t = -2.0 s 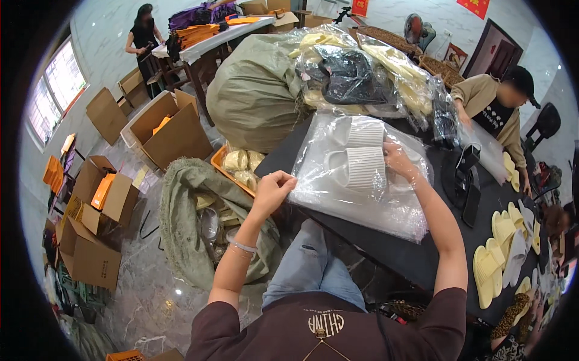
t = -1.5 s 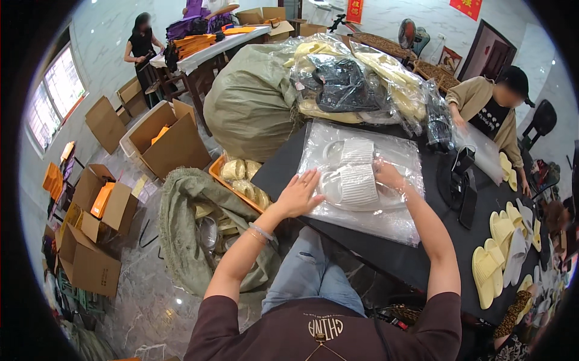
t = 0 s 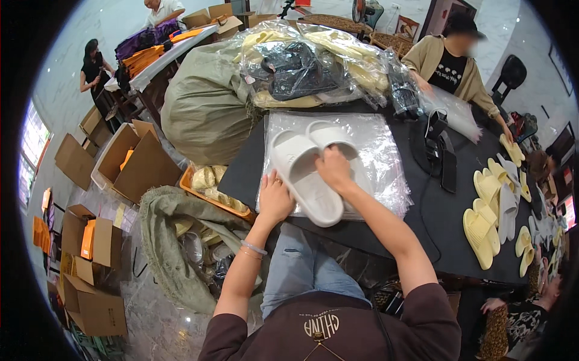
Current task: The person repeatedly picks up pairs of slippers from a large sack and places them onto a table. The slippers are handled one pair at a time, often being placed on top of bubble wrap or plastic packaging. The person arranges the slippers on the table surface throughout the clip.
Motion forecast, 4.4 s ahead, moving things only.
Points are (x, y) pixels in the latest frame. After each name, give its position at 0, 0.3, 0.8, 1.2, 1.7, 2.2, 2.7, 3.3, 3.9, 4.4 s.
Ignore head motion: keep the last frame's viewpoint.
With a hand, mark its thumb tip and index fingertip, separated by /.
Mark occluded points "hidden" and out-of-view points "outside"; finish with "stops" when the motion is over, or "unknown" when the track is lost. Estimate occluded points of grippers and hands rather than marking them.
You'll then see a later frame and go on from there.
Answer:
pair of white slippers: (312, 171) (363, 164) (365, 165) (363, 164) (366, 165) (307, 153) (371, 146) (372, 146) (368, 146) (336, 150)
left hand: (296, 190)/(291, 172) (297, 188)/(289, 170) (280, 115)/(270, 116) (263, 122)/(261, 123) (290, 176)/(285, 157) (285, 179)/(285, 164) (290, 176)/(285, 158) (293, 137)/(279, 122) (287, 168)/(278, 151) (288, 172)/(281, 154)
right hand: (318, 157)/(326, 152) (364, 152)/(373, 149) (362, 155)/(371, 150) (359, 155)/(367, 151) (361, 152)/(369, 151) (298, 142)/(304, 140) (369, 134)/(375, 134) (368, 136)/(375, 136) (369, 135)/(377, 137) (342, 137)/(349, 136)

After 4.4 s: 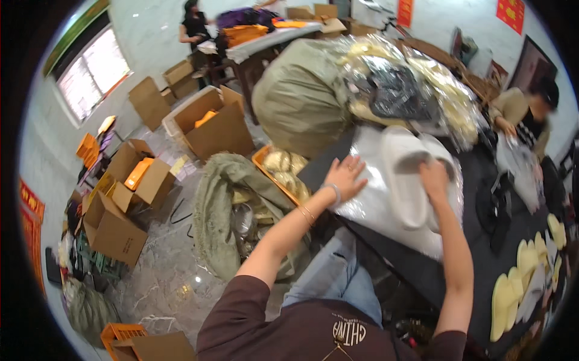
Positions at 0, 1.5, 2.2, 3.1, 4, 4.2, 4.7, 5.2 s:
pair of white slippers: (416, 176) (474, 330) (502, 302) (503, 295) stops
left hand: (364, 182)/(363, 163) (357, 180)/(357, 161) (358, 179)/(358, 161) (339, 168)/(331, 152) (267, 266)/(256, 258) (255, 260)/(244, 258) (297, 271)/(285, 262) (283, 267)/(279, 263)
right hand: (421, 166)/(428, 167) (480, 333)/(485, 325) (508, 305)/(509, 302) (456, 211)/(453, 202) (375, 188)/(372, 185) stops

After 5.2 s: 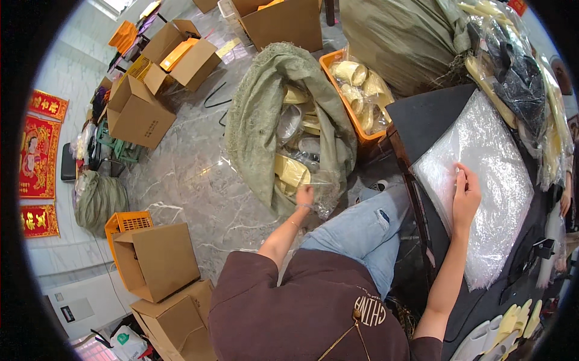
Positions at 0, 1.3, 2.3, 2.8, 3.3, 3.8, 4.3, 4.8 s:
pair of yellow slippers: (291, 172) (310, 146) (534, 185) (491, 210) (477, 191) (474, 184) (470, 182) (538, 221)
clear plastic bag: (308, 182) (332, 163) (489, 162) (462, 177) (448, 170) (444, 164) (437, 154) (494, 161)
left hand: (313, 191)/(310, 184) (303, 156)/(296, 150) (531, 165)/(540, 173) (479, 179)/(501, 183) (437, 184)/(459, 148) (437, 184)/(450, 138) (403, 59)/(398, 64) (446, 37)/(446, 44)
right hand: (463, 173)/(459, 166) (461, 173)/(458, 167) (531, 192)/(532, 165) (514, 244)/(513, 231) (492, 203)/(492, 196) (476, 188)/(478, 174) (477, 182)/(481, 174) (542, 235)/(546, 222)

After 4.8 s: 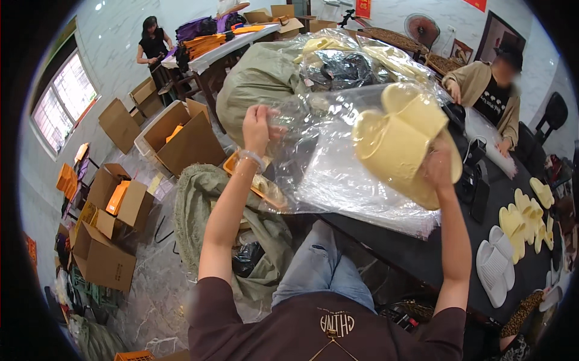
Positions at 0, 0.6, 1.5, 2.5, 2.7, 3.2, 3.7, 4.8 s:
pair of yellow slippers: (407, 144) (506, 168) (394, 166) (391, 173) (396, 163) (354, 171) (397, 166) (395, 166)
clear plastic bag: (348, 149) (375, 171) stops
left hand: (262, 107)/(267, 110) (332, 115)/(328, 116) (314, 195)/(322, 191) (332, 182)/(334, 171) (334, 181)/(330, 160) (336, 185)/(335, 163) (337, 180)/(325, 158) (336, 169)/(329, 150)
right hand: (421, 147)/(416, 137) (514, 167)/(512, 159) (394, 152)/(403, 157) (391, 158)/(400, 163) (397, 150)/(405, 155) (353, 162)/(356, 158) (397, 155)/(405, 156) (394, 154)/(403, 156)

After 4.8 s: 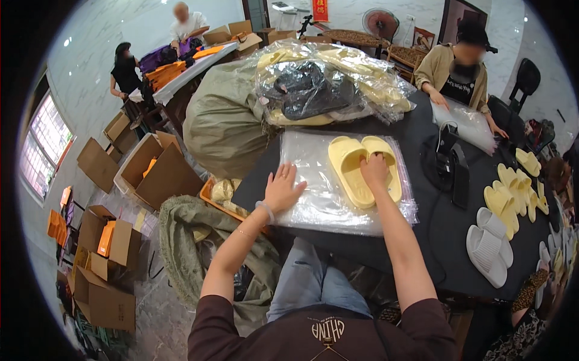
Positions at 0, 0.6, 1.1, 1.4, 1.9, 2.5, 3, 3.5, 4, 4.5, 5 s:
pair of yellow slippers: (365, 170) (327, 162) (393, 159) (346, 164) (362, 183) (382, 182) (389, 178) (391, 176) (365, 185) (390, 178) (399, 170)
right hand: (362, 157)/(371, 157) (323, 149)/(330, 149) (392, 146)/(399, 147) (343, 152)/(349, 156) (361, 170)/(369, 172) (382, 171)/(389, 166) (387, 169)/(393, 163) (394, 163)/(398, 159) (365, 175)/(370, 166) (390, 166)/(398, 162) (417, 164)/(415, 160)

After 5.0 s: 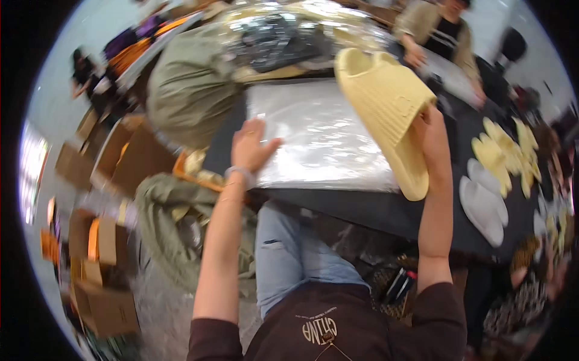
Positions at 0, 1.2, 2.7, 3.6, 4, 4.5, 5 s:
pair of yellow slippers: (387, 113) (493, 171) (498, 160) stops
black slippers in clear bag: (226, 255) (226, 255) (226, 255) (226, 255) (226, 255) (236, 257) (166, 224)
left hand: (279, 141)/(262, 122) (281, 143)/(262, 122) (286, 138)/(265, 119) (238, 255)/(227, 252) (229, 260)/(218, 247) (230, 268)/(229, 264) (163, 252)/(156, 251)
right hand: (407, 107)/(404, 103) (503, 193)/(510, 182) (324, 126)/(317, 117) (325, 134)/(314, 129) (327, 139)/(319, 134) (323, 139)/(316, 135) (298, 135)/(289, 133)

